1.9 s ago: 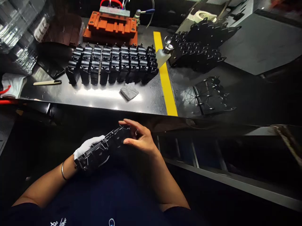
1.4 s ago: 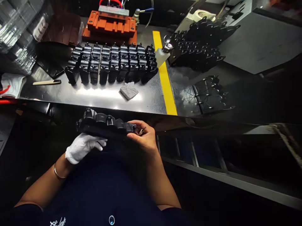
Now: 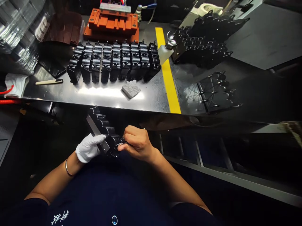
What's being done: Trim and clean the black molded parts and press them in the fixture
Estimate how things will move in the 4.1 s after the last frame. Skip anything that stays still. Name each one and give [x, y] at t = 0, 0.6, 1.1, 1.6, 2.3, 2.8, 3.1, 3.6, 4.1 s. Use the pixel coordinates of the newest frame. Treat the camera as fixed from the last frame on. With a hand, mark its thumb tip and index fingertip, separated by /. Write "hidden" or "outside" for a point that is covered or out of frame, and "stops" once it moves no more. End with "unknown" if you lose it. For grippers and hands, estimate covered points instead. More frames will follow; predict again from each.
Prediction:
black molded part: [104, 132] [102, 133] [109, 141] [98, 127] [102, 130] [101, 130] [101, 130] [103, 138] [90, 125]
thin white-handled trimming knife: [126, 142] [135, 127] [143, 133] [126, 125] [126, 131] [126, 136] [125, 135] [132, 125] [124, 137]
left hand: [105, 136]/[111, 131] [102, 132]/[105, 128] [107, 137]/[111, 136] [98, 129]/[100, 125] [100, 132]/[102, 128] [100, 132]/[103, 127] [101, 132]/[104, 128] [105, 136]/[104, 133] [103, 132]/[98, 119]
right hand: [116, 149]/[126, 146] [124, 129]/[121, 131] [128, 144]/[132, 151] [125, 125]/[116, 126] [125, 129]/[117, 130] [122, 136]/[115, 134] [121, 135]/[115, 134] [126, 123]/[120, 124] [119, 136]/[114, 142]

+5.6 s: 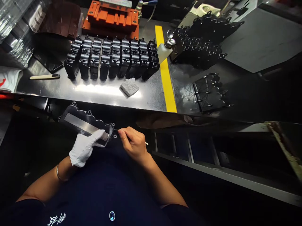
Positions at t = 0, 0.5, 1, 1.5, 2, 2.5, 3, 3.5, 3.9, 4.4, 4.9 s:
black molded part: [88, 126] [97, 129] [99, 130] [99, 130] [105, 130] [112, 129] [104, 150] [106, 159] [106, 149] stops
thin white-handled trimming knife: [132, 137] [139, 139] [137, 133] [135, 133] [135, 134] [128, 137] [125, 135] [122, 138] [120, 139] [118, 143] [120, 141]
left hand: [103, 130]/[102, 129] [107, 134]/[108, 131] [108, 134]/[110, 133] [107, 133]/[109, 133] unknown
right hand: [120, 131]/[117, 135] [119, 151]/[125, 149] [116, 157]/[125, 142] [116, 156]/[124, 142] [117, 153]/[123, 141] [114, 138]/[114, 122] [117, 136]/[111, 134] [115, 137]/[114, 139] [118, 138]/[118, 146] [118, 142]/[125, 153] [120, 141]/[118, 148]

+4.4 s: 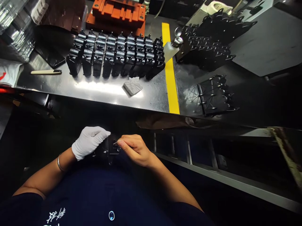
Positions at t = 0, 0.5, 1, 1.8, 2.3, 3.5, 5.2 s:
black molded part: [108, 149] [107, 147] [110, 152] [108, 146] [106, 142] [101, 140] [175, 86]
thin white-handled trimming knife: [120, 143] [121, 141] [128, 153] [124, 144] [122, 140] [130, 140] [192, 90]
left hand: [110, 132]/[107, 140] [108, 130]/[107, 136] [111, 134]/[108, 141] [108, 130]/[107, 137] [106, 125]/[102, 135] [104, 119]/[102, 130] [95, 111]/[95, 113]
right hand: [119, 142]/[126, 153] [122, 141]/[119, 148] [127, 156]/[130, 162] [114, 154]/[124, 149] [113, 147]/[121, 144] [117, 135]/[115, 140] [173, 85]/[179, 86]

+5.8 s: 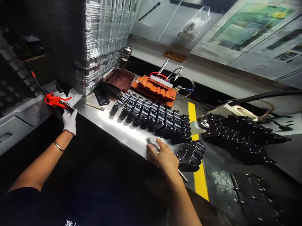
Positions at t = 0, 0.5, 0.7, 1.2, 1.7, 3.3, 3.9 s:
black molded part: [190, 156] [190, 156] [190, 156] [190, 156] [190, 156] [196, 158] [192, 155]
thin white-handled trimming knife: [176, 168] [147, 219] [132, 217] [130, 163] hidden hidden [91, 102]
folded gray cloth: [153, 144] [142, 183] [136, 188] [120, 156] [101, 94] hidden [106, 94]
red air blow gun: hidden hidden hidden [73, 139] [57, 145] hidden outside
right hand: [149, 144]/[156, 139] [140, 183]/[139, 181] [139, 184]/[138, 192] [116, 159]/[120, 152] [96, 93]/[102, 90] unknown

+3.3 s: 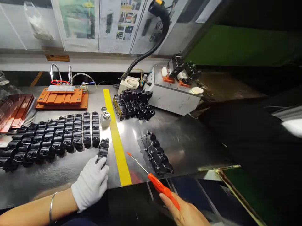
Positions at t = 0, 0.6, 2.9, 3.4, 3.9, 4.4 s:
black molded part: [102, 153] [101, 152] [84, 145] [97, 161] outside outside
red air blow gun: hidden [187, 179] [132, 167] [170, 213] hidden hidden
left hand: [104, 173]/[108, 168] [93, 163]/[96, 148] [87, 116]/[88, 116] [91, 171]/[90, 163] outside outside

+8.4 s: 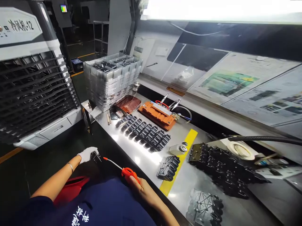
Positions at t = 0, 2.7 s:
black molded part: [96, 159] [169, 167]
red air blow gun: [130, 175] [172, 210]
right hand: [129, 174]/[131, 186] [171, 212]/[171, 220]

